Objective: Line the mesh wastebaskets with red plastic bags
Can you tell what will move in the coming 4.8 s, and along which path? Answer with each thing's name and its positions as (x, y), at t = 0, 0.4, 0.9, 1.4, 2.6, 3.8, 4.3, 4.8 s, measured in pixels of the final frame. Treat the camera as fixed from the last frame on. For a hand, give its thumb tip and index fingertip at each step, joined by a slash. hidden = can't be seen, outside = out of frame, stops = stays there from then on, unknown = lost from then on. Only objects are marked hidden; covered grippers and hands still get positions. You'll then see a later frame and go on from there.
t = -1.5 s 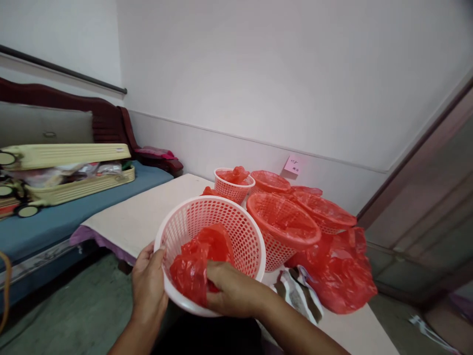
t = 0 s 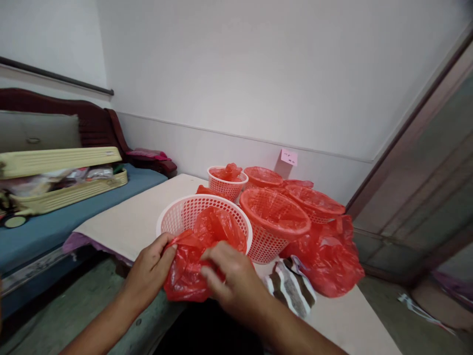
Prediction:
pale pink mesh wastebasket: (205, 240) (202, 239) (184, 260) (182, 267) (184, 275) (186, 280) (180, 278) (190, 262)
red plastic bag: (201, 252) (195, 258) (185, 286) (188, 285) (157, 295) (165, 305) (171, 302) (174, 262)
left hand: (179, 241)/(177, 252) (159, 265)/(160, 262) (135, 305)/(129, 322) (141, 261)/(140, 255) (125, 255)/(125, 248) (162, 244)/(159, 256) unknown
right hand: (204, 268)/(201, 266) (235, 234)/(238, 218) (233, 243)/(225, 229) (232, 251)/(222, 244) (234, 250)/(228, 246) (230, 251)/(223, 243) (224, 253)/(220, 244) (244, 239)/(238, 231)

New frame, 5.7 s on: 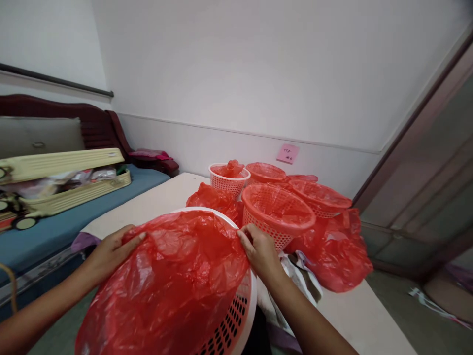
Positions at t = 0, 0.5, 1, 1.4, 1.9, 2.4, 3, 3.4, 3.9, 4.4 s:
pale pink mesh wastebasket: (188, 286) (179, 284) (177, 281) (184, 278) (179, 279) (188, 278) (182, 277) (188, 275) stops
red plastic bag: (169, 284) (166, 287) (163, 282) (173, 283) (170, 302) (178, 297) (177, 277) (183, 275) stops
left hand: (147, 235)/(142, 242) (184, 230)/(183, 218) (184, 205)/(178, 209) (188, 227)/(182, 231) unknown
right hand: (239, 229)/(241, 238) (232, 236)/(234, 235) (233, 236)/(233, 235) (238, 233)/(238, 234) (233, 235)/(233, 236) (240, 234)/(239, 235) (235, 232)/(236, 229) (234, 229)/(227, 232) (223, 222)/(227, 224) (225, 213)/(226, 217)

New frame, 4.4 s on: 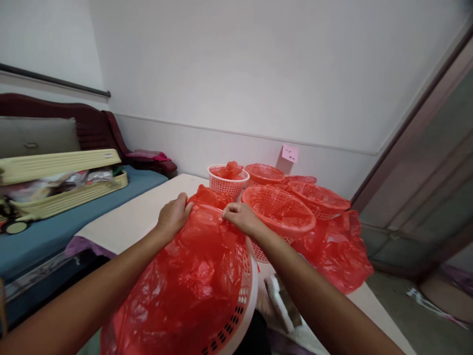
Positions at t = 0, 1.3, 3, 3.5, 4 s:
pale pink mesh wastebasket: (186, 286) (188, 282) (193, 282) (200, 263) (204, 260)
red plastic bag: (183, 281) (186, 280) (189, 266) (199, 252) (197, 245)
left hand: (192, 203)/(187, 203) (199, 200)/(193, 204) (174, 220)/(173, 233) (143, 229)/(143, 242) unknown
right hand: (225, 217)/(226, 220) (228, 220)/(228, 220) (234, 223)/(234, 224) (240, 218)/(239, 219) (241, 218)/(241, 219)

